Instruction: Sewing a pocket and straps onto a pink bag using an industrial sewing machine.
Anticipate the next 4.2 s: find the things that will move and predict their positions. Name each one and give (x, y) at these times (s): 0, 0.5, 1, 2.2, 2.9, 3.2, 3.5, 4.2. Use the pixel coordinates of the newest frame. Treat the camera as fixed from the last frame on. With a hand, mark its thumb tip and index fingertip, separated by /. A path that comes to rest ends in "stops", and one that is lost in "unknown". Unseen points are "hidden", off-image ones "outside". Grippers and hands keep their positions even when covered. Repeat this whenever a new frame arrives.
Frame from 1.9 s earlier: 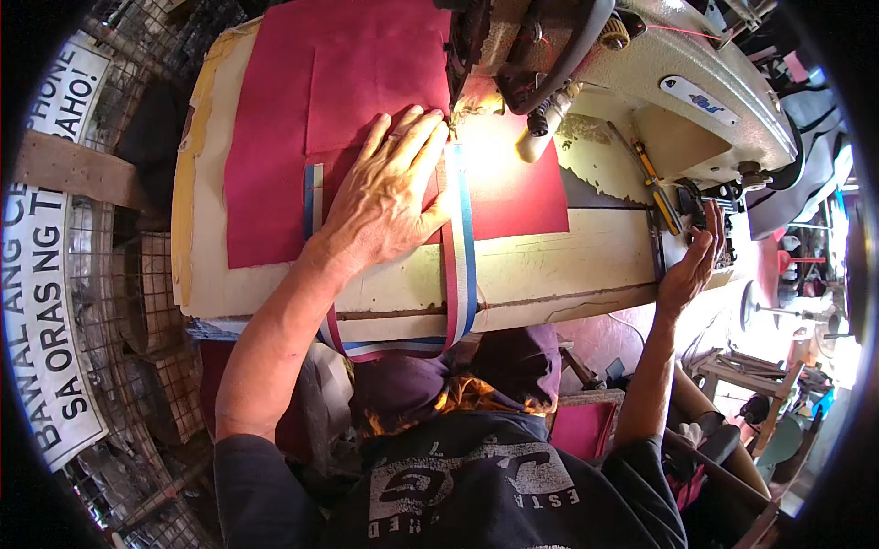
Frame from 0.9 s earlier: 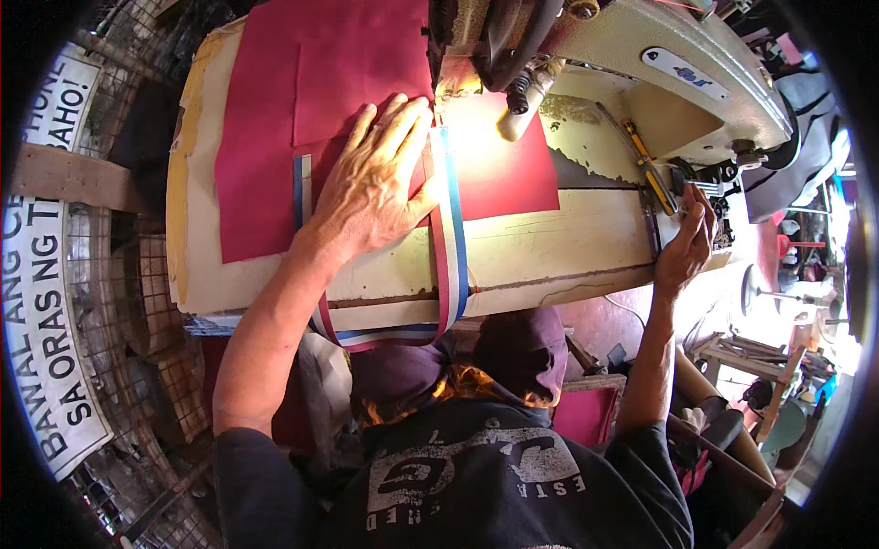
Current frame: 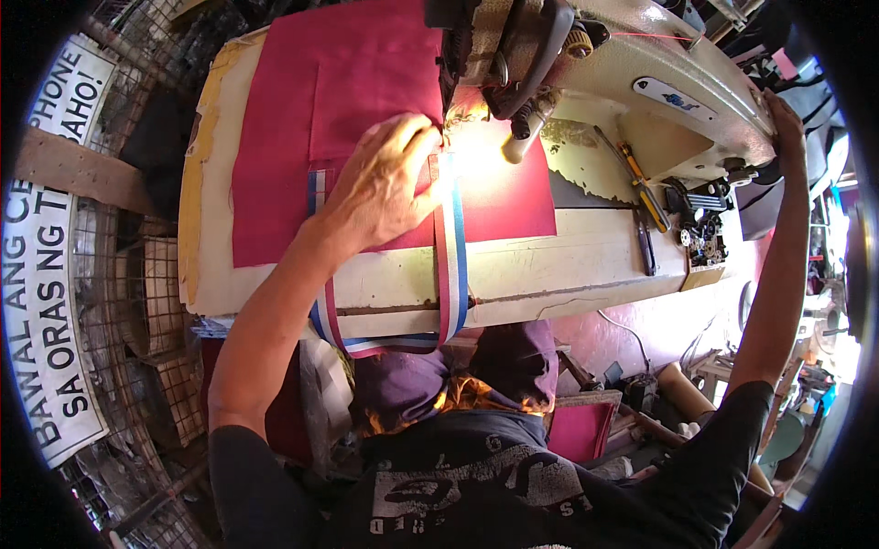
pink bag panel with pocket and striped strap: (378, 135) (372, 144) (314, 177) (322, 197) (325, 193) (278, 188) (252, 183) (249, 194)
dark thread snips: (644, 243) (644, 243) (644, 243) (416, 209) (577, 197) (563, 195) (471, 232) (445, 228)
left hand: (445, 181)/(434, 125) (440, 162)/(432, 111) (367, 228)/(367, 172) (412, 176)/(413, 175) (507, 258)/(482, 202) (385, 219)/(366, 195) (257, 212)/(260, 191) (252, 224)/(247, 206)
right hand: (771, 89)/(762, 88) (771, 171)/(782, 148) (779, 143)/(779, 137) (419, 219)/(434, 201) (580, 199)/(582, 189) (566, 204)/(570, 189) (454, 231)/(469, 211) (441, 238)/(458, 224)

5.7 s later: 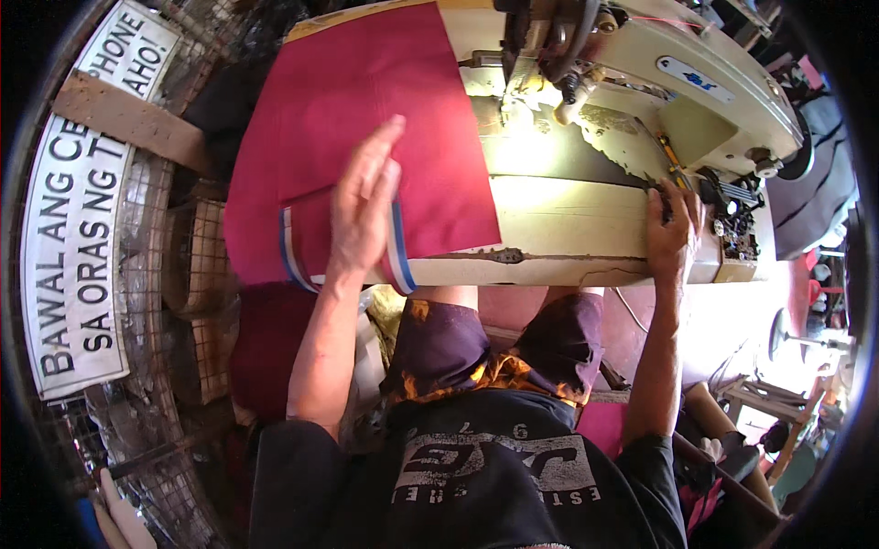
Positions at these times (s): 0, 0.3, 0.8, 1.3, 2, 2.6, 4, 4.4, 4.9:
pink bag panel with pocket and striped strap: (364, 144) (358, 145) (357, 148) (346, 152) (356, 165) (375, 157) (350, 189) (337, 228) (232, 228)
left hand: (395, 161)/(401, 126) (269, 125)/(264, 105) (355, 137)/(329, 104) (275, 124)/(285, 103) (307, 77)/(301, 55) (338, 122)/(302, 114) (303, 282)/(317, 262) (269, 319)/(267, 297) (110, 225)/(113, 213)
right hand: (654, 195)/(663, 182) (660, 195)/(670, 178) (437, 189)/(417, 163) (437, 207)/(430, 174) (366, 88)/(367, 39) (380, 132)/(423, 74) (383, 231)/(385, 176) (383, 102)/(402, 82) (371, 137)/(382, 132)

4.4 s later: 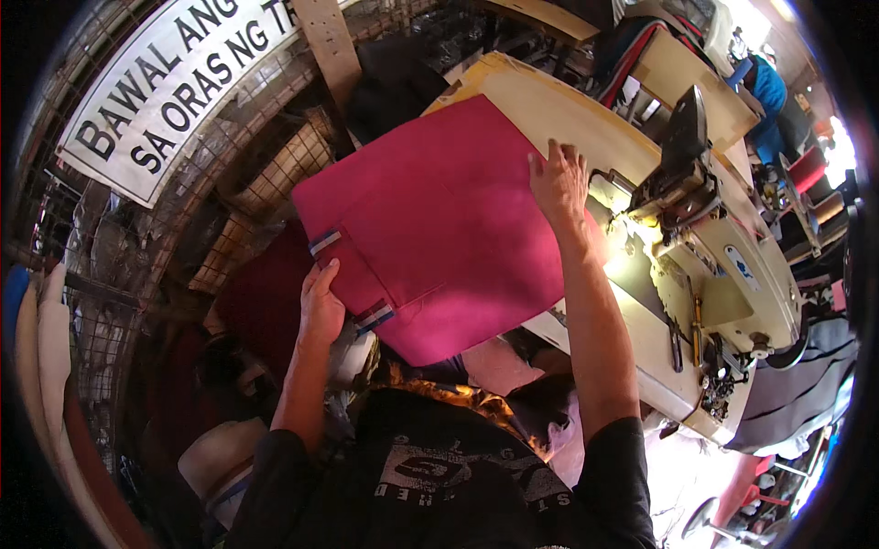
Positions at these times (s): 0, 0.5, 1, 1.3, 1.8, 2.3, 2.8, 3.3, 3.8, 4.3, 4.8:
pink bag panel with pocket and striped strap: (439, 226) (370, 170) (341, 88) (346, 85) (341, 89) (455, 197) (448, 216) (436, 221) (214, 320) (198, 392) (198, 365)
left hand: (334, 259)/(340, 241) (284, 81)/(288, 74) outside outside outside (369, 133)/(367, 127) (369, 177)/(359, 175) (355, 187)/(348, 190) (139, 313)/(141, 309) (177, 415)/(157, 405) (409, 314)/(420, 308)
right hand: (528, 160)/(547, 154) (509, 180)/(515, 181) (440, 224)/(462, 184) (442, 222)/(471, 182) (450, 222)/(482, 181) (569, 193)/(587, 155) (591, 208)/(595, 190) (587, 204)/(590, 188) (592, 207)/(592, 192) (599, 206)/(598, 190) (569, 214)/(569, 198)

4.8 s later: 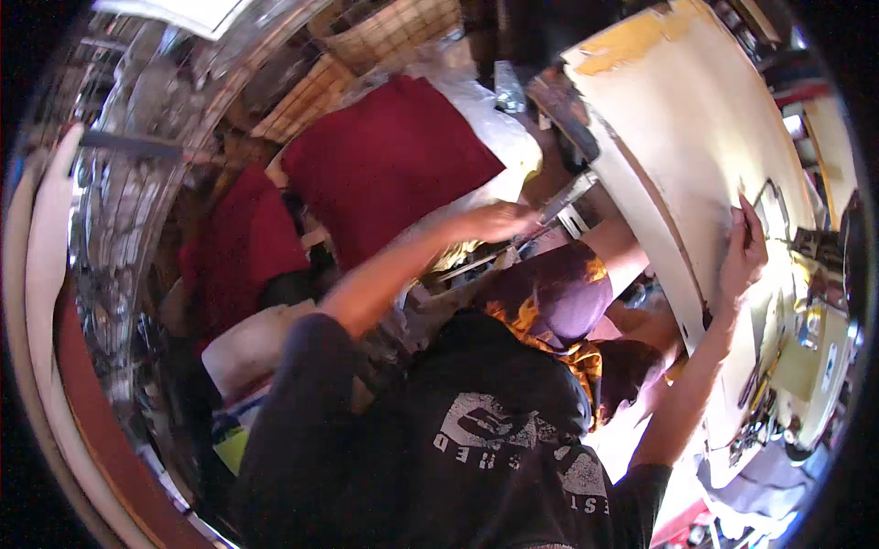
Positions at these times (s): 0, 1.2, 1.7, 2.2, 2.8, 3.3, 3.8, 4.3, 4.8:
plain pink fabric panel: (387, 162) (390, 160) (392, 162) (434, 161) (676, 166) (655, 162) (672, 185) (648, 255) (674, 243)
left hand: (533, 223)/(539, 218) (433, 151)/(447, 142) (414, 142)/(421, 144) (441, 168)/(458, 173) (769, 62)/(779, 79) (730, 271)/(747, 257) (762, 148)/(769, 136) (707, 276)/(731, 248) (731, 241)/(752, 225)
right hand: (739, 212)/(742, 196) (743, 223)/(744, 206) (561, 235)/(570, 195) (470, 255)/(472, 226) (686, 331)/(678, 294) (667, 300)/(650, 282) (683, 316)/(669, 290) (686, 401)/(688, 353) (716, 355)/(730, 340)

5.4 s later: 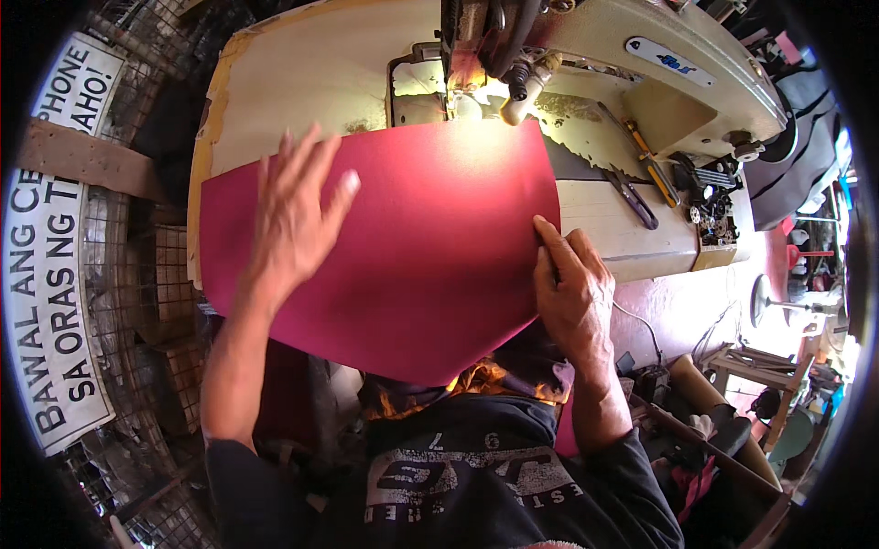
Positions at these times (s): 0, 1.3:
plain pink fabric panel: (391, 247) (358, 203)
left hand: (352, 177)/(330, 133) (314, 151)/(294, 108)
right hand: (546, 252)/(543, 222) (505, 180)/(496, 151)

